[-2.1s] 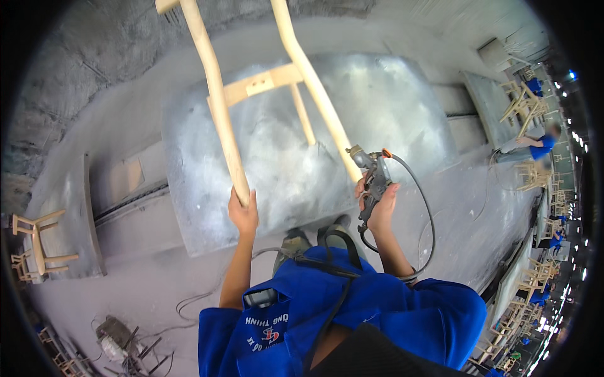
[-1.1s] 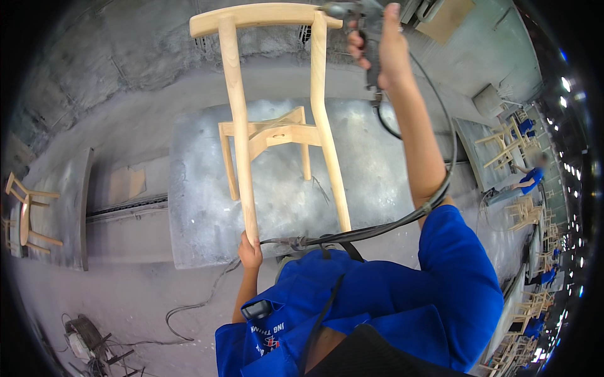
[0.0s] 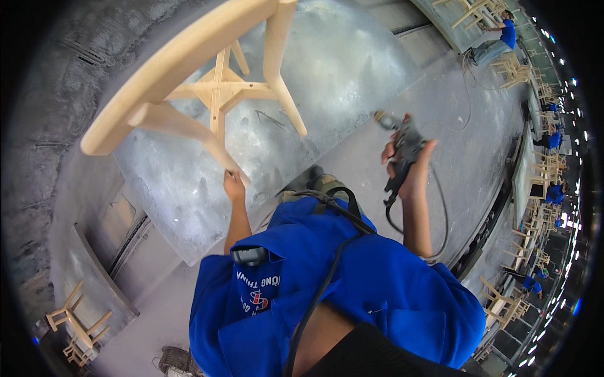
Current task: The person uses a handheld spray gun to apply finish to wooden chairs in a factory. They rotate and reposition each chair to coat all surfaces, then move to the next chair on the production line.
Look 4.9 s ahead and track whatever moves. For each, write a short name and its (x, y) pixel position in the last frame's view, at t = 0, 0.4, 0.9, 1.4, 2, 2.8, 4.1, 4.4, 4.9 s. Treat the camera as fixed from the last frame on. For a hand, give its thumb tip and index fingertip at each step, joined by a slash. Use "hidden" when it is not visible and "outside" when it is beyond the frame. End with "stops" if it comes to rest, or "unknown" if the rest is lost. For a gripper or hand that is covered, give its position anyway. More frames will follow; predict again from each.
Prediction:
light wooden chair frame: (219, 90) (234, 85) (234, 85) (234, 85) (234, 85) (234, 85) (246, 129) (264, 100) (268, 78)
metal spray gun: (406, 143) (392, 121) (364, 153) (343, 158) (296, 192) (319, 251) (393, 179) (414, 156) (448, 131)
black spray hose: (335, 204) (338, 223) (324, 230) (296, 265) (265, 266) (317, 282) (355, 221) (376, 207) (364, 205)
left hand: (235, 168)/(231, 167) (299, 186)/(301, 194) (273, 228)/(279, 244) (244, 237)/(255, 251) (213, 255)/(225, 268) (286, 245)/(280, 252) (286, 249)/(276, 212) (392, 117)/(401, 89) (338, 174)/(336, 174)
right hand: (441, 141)/(394, 126) (423, 112)/(380, 115) (380, 143)/(361, 153) (368, 151)/(334, 157) (312, 177)/(291, 189) (375, 266)/(296, 240) (407, 172)/(382, 181) (435, 150)/(405, 154) (475, 147)/(432, 128)

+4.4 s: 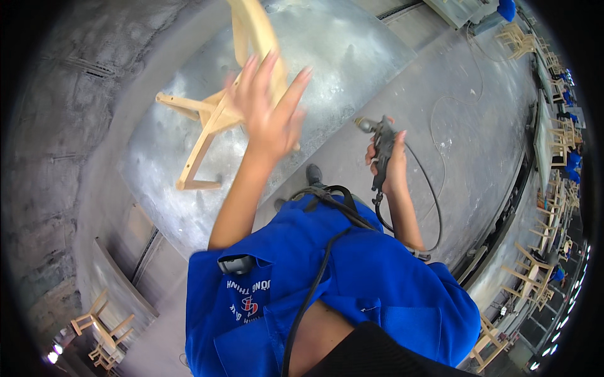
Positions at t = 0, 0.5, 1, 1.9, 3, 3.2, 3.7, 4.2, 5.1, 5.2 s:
light wooden chair frame: (223, 108) (236, 83) (236, 83) (236, 83) (236, 83) (236, 83) (236, 83) (236, 83) (236, 83) (232, 101)
metal spray gun: (382, 141) (405, 103) (359, 109) (345, 143) (292, 180) (278, 161) (253, 135) (315, 140) (343, 79) (348, 87)
black spray hose: (340, 205) (346, 200) (327, 216) (296, 233) (277, 257) (272, 250) (267, 245) (296, 231) (333, 189) (337, 190)
left hand: (307, 104)/(304, 67) (312, 170)/(313, 169) (292, 193)/(294, 204) (259, 198)/(265, 219) (243, 242)/(248, 254) (243, 244)/(248, 255) (238, 240)/(246, 247) (265, 223)/(273, 231) (235, 192)/(231, 191) (221, 180)/(211, 178)
right hand: (407, 130)/(373, 140) (443, 118)/(387, 103) (380, 100)/(352, 110) (370, 132)/(337, 139) (303, 166)/(289, 181) (288, 146)/(274, 160) (265, 122)/(247, 135) (327, 127)/(311, 138) (357, 66)/(336, 73) (365, 76)/(340, 83)

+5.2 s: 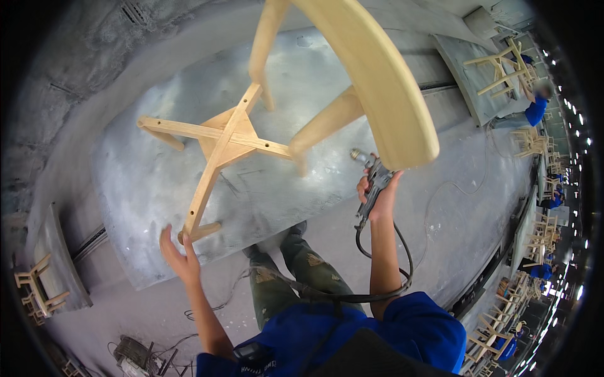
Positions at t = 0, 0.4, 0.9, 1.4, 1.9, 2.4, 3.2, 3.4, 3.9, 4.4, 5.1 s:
light wooden chair frame: (227, 136) (234, 153) (265, 150) (327, 94) (302, 104) stops
metal spray gun: (377, 175) (358, 239) (357, 250) (397, 232) (409, 211) (415, 220) (373, 248) (338, 236) (321, 214) (308, 155) (342, 160)
black spray hose: (321, 295) (321, 294) (325, 298) (355, 290) (324, 293) (339, 294) (340, 322) (331, 319) (307, 299) (288, 281) (316, 271)
left hand: (185, 238)/(174, 229) (214, 257)/(206, 238) (302, 256)/(318, 245) (407, 145)/(410, 131) (315, 258)/(306, 267) (325, 283)/(317, 264) (323, 315)/(316, 293) (307, 310)/(298, 288) (281, 299)/(271, 288) (266, 288)/(257, 280) (300, 284)/(286, 273)
right hand: (402, 170)/(369, 166) (375, 227)/(351, 237) (371, 241)/(349, 248) (419, 233)/(389, 228) (423, 213)/(405, 207) (430, 222)/(407, 213) (393, 240)/(357, 248) (356, 229)/(329, 235) (336, 207)/(315, 211) (324, 151)/(302, 150) (357, 162)/(340, 152)

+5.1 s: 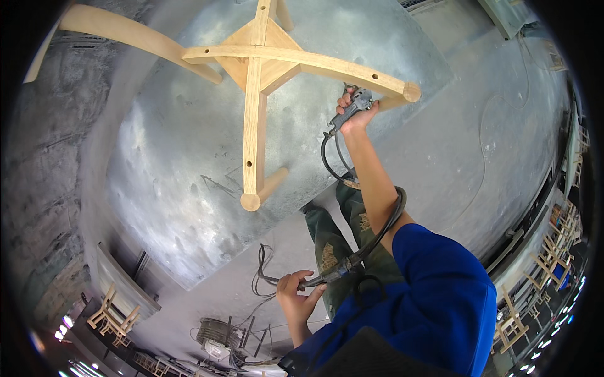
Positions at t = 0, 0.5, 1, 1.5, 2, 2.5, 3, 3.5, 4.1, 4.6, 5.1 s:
metal spray gun: (357, 102) (377, 159) (444, 114) (411, 121) (311, 110) hidden hidden hidden hidden (445, 15) (456, 133)
black spray hose: (344, 267) (361, 280) (362, 304) (344, 318) (299, 315) (316, 334) (328, 348) (393, 321) (459, 253) (494, 199) (469, 242)
left hand: (326, 287)/(310, 276) (338, 289)/(322, 273) (333, 311)/(318, 295) (311, 324)/(296, 309) (274, 322)/(254, 309) (285, 332)/(271, 318) (285, 341)/(280, 327) (329, 330)/(329, 311) (402, 282)/(398, 265) (457, 227)/(447, 208) (467, 222)/(455, 210)
right hand: (378, 99)/(351, 92) (387, 143)/(370, 153) (478, 108)/(440, 95) (458, 104)/(402, 101) (356, 82)/(294, 104) unknown

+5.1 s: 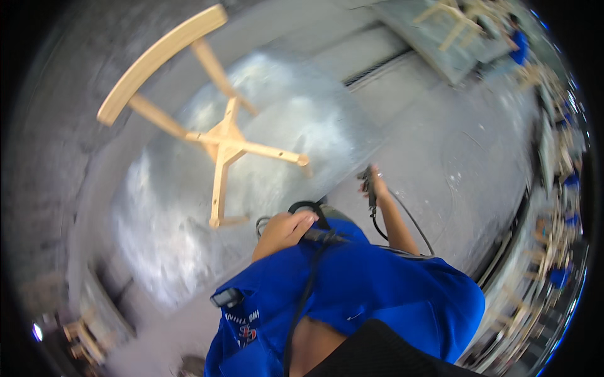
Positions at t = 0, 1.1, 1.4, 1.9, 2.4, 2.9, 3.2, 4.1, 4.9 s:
metal spray gun: (369, 182) (352, 286) (352, 302) (320, 313) (316, 322) hidden hidden hidden hidden
black spray hose: (326, 237) (321, 288) (319, 313) (309, 346) (301, 350) (313, 361) (304, 351) (301, 367) (302, 364)
black device with barcode label: (226, 297) (226, 297) (226, 297) (226, 297) (226, 297) (226, 297) (226, 297) (226, 297) (226, 325)
left hand: (311, 219)/(313, 218) (303, 244)/(301, 253) (317, 275)/(312, 277) (314, 302)/(314, 302) (304, 321)/(304, 317) (312, 346)/(305, 338) (310, 337)/(302, 332) (283, 322)/(286, 319) (240, 367)/(240, 362)
right hand: (372, 167)/(360, 177) (344, 283)/(345, 284) (348, 298)/(347, 297) (313, 323)/(317, 313) (311, 327)/(313, 321) (362, 352)/(377, 350) (334, 360)/(340, 350) (331, 352)/(333, 343) (321, 340)/(318, 330)

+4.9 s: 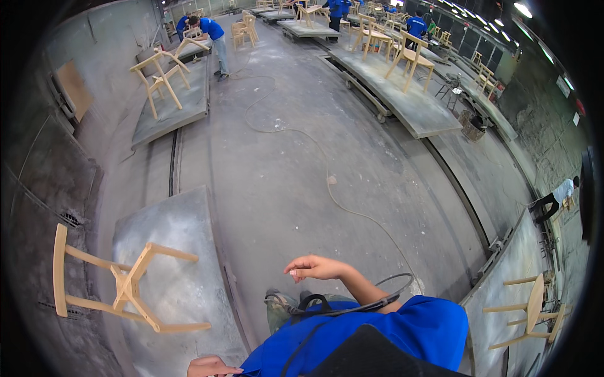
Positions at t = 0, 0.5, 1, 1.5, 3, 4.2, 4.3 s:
black spray hose: (340, 311) (339, 308) (269, 268) stops
black device with barcode label: (234, 361) (224, 374) outside (159, 292) (111, 350) (100, 313) (98, 310)
left hand: (238, 375)/(239, 372) (222, 368)/(219, 369) outside (158, 316)/(146, 303) (97, 368)/(97, 353) (94, 328)/(90, 329) (92, 326)/(89, 329)
right hand: (291, 272)/(284, 274) (287, 276)/(280, 277) (290, 271)/(283, 272) (286, 269)/(279, 270) (227, 226)/(224, 230) (226, 207)/(225, 211) (226, 202)/(224, 206)

